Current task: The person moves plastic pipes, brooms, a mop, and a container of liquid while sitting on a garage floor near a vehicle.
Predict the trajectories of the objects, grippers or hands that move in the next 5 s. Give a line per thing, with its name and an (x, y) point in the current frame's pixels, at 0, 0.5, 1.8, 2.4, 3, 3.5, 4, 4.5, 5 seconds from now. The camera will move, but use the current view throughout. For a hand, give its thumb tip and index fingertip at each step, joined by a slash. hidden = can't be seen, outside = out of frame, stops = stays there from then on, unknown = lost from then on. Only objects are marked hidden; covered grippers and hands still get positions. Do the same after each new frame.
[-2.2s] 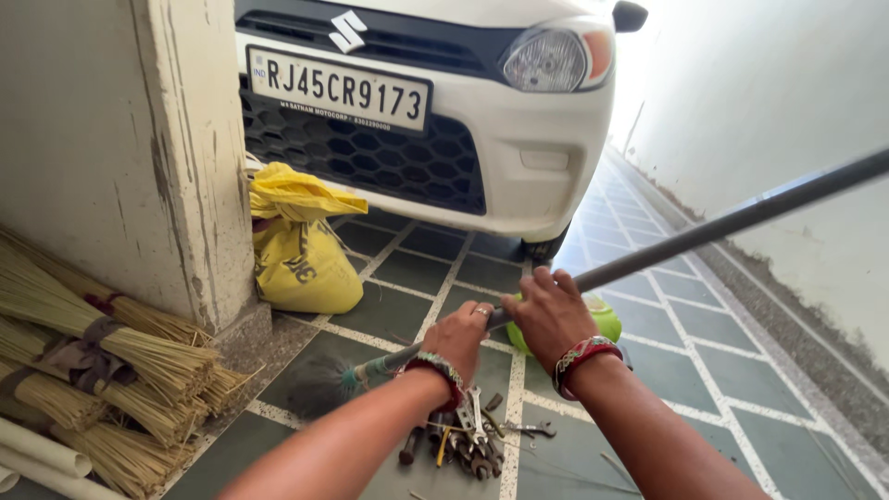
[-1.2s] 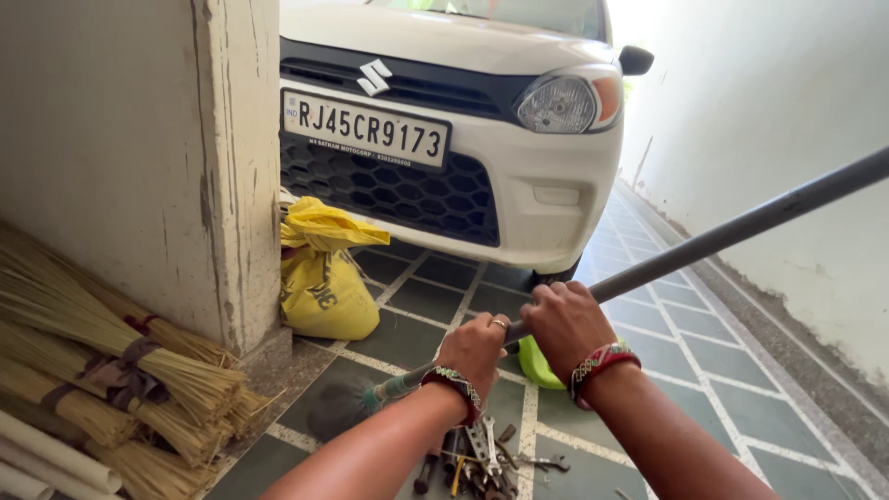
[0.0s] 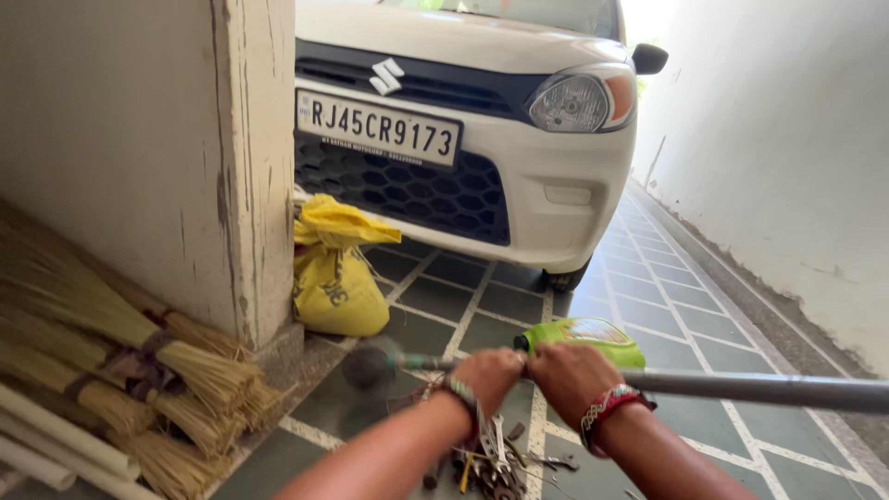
grey long-handled mop with teal fittings: (569, 375) (553, 320) (570, 267) (656, 244) (658, 267) (516, 292) (364, 327) (218, 343) (104, 366)
left hand: (502, 374)/(511, 368) (511, 337)/(509, 322) (526, 312)/(515, 301) (558, 293)/(564, 272) (544, 310)/(553, 278) (418, 305)/(447, 283) (299, 325)/(313, 319) (185, 337)/(197, 334) (69, 365)/(94, 354)
right hand: (546, 370)/(545, 377) (529, 330)/(536, 330) (546, 289)/(548, 294) (600, 281)/(604, 269) (587, 303)/(593, 284) (473, 310)/(476, 286) (341, 343)/(340, 317) (237, 365)/(238, 342) (133, 388)/(136, 358)

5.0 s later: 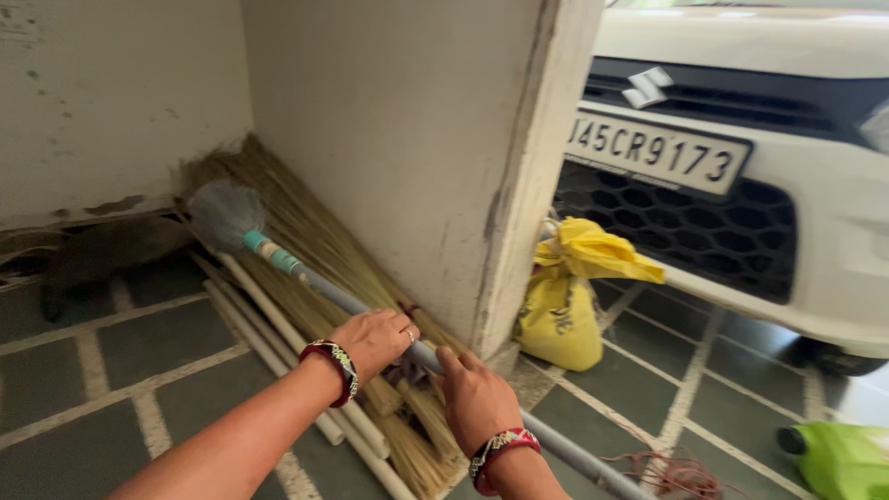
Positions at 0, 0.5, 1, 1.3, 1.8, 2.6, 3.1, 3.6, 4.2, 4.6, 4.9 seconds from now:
grey long-handled mop with teal fittings: (417, 353) (364, 328) (329, 327) (314, 321) (320, 305) (328, 309) (312, 311) (311, 316) stops
left hand: (392, 344)/(407, 339) (336, 328)/(363, 317) (359, 360)/(360, 355) (331, 339)/(328, 340) (369, 374)/(360, 363) (347, 348)/(339, 333) (359, 368)/(329, 340) (364, 390)/(329, 351) (414, 387)/(386, 357) (475, 397)/(467, 377) (567, 434)/(564, 389)
right hand: (440, 381)/(441, 354) (413, 385)/(415, 360) (382, 389)/(385, 370) (380, 425)/(387, 398) (379, 416)/(388, 390) (383, 411)/(386, 382) (383, 417)/(381, 390) (389, 433)/(380, 419) (436, 417)/(430, 403) (512, 425)/(502, 399) (597, 443)/(592, 425)

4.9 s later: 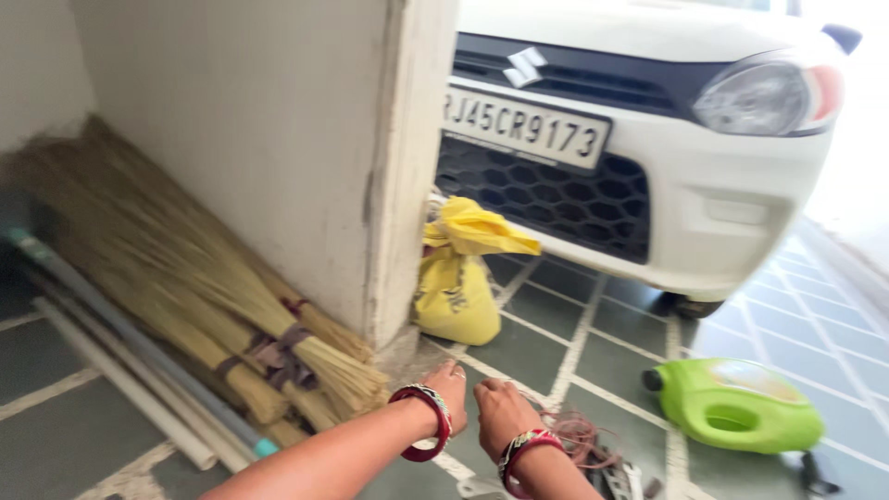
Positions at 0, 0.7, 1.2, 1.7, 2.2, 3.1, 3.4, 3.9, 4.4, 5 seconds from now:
left hand: (457, 414)/(454, 370) (666, 482)/(660, 448) outside outside outside outside outside outside outside (743, 469)/(706, 478)
right hand: (485, 417)/(480, 400) (727, 483)/(709, 459) outside outside outside outside outside outside outside outside/(730, 481)

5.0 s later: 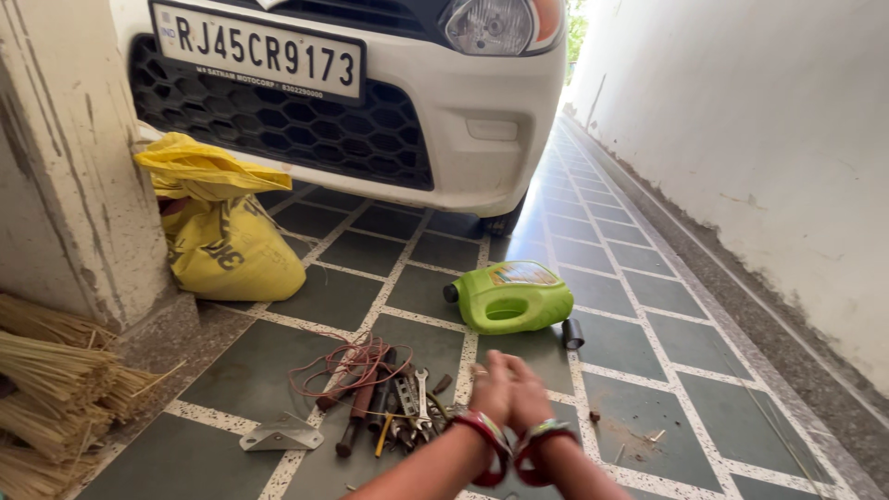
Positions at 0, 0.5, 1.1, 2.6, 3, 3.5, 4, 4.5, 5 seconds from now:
small beige tape roll: (481, 372) (479, 367) (478, 360) (125, 362) outside outside outside outside outside
left hand: (490, 345)/(477, 362) (479, 349)/(500, 368) (469, 331)/(493, 343) (155, 353)/(158, 340) (24, 428)/(35, 413) outside outside outside outside
right hand: (493, 373)/(491, 357) (486, 374)/(490, 346) (476, 371)/(497, 342) (100, 400)/(111, 344) outside outside outside outside outside

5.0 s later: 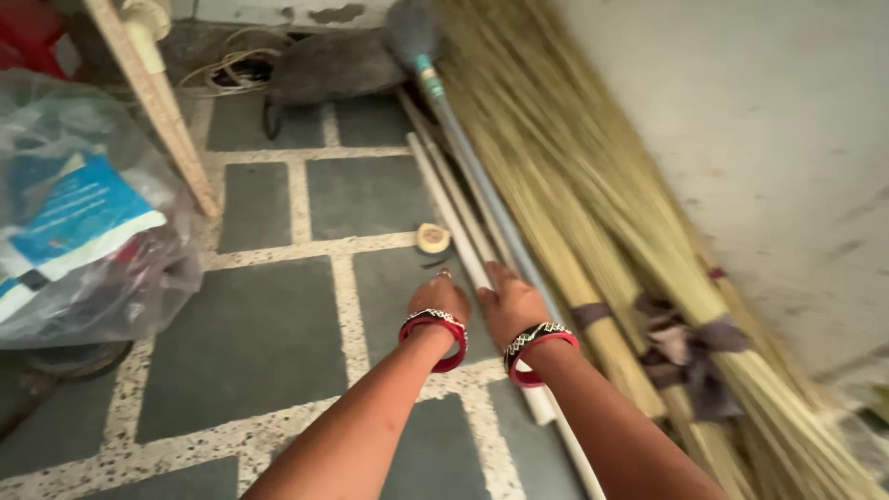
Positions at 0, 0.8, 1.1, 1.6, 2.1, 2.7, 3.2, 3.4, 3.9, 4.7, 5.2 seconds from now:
left hand: (453, 287)/(448, 283) (678, 330)/(665, 321) (784, 382)/(763, 372) outside outside outside outside outside outside outside outside
right hand: (482, 288)/(492, 262) (707, 352)/(703, 313) (825, 403)/(823, 362) outside outside outside outside outside outside outside outside

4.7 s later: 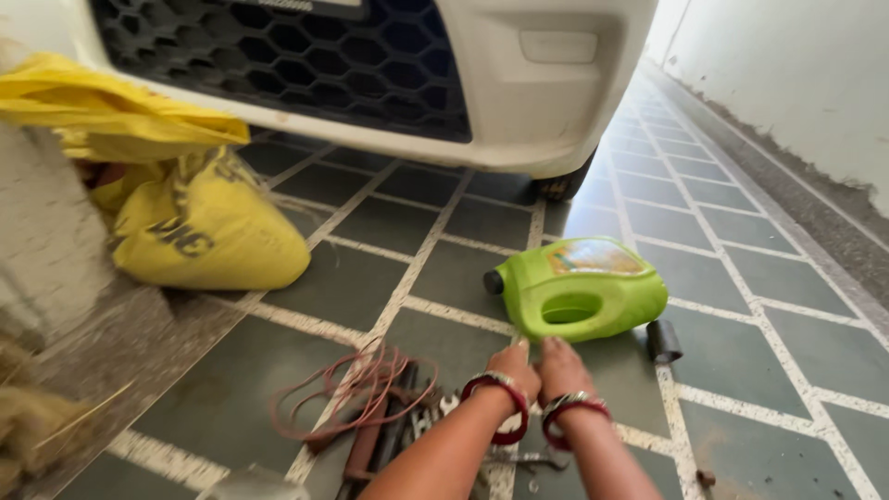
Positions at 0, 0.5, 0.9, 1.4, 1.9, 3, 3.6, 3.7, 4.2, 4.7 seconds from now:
green plastic jug with black cap: (581, 290) (581, 290) (581, 290) (586, 293) (582, 290) (573, 316) (598, 327) (595, 323) (517, 271) (495, 254)
left hand: (532, 367)/(523, 348) (520, 364)/(520, 343) (520, 364)/(514, 332) (524, 367)/(517, 342) (519, 365)/(514, 335) (522, 333)/(506, 338) (556, 308)/(536, 319) (554, 296)/(537, 307) (571, 203)/(497, 187) (436, 121)/(348, 131)
right hand: (536, 363)/(548, 335) (540, 359)/(551, 325) (537, 368)/(543, 328) (533, 373)/(539, 343) (529, 366)/(529, 348) (517, 368)/(515, 324) (553, 329)/(559, 282) (559, 316)/(559, 270) (533, 216)/(559, 177) (498, 180)/(520, 142)

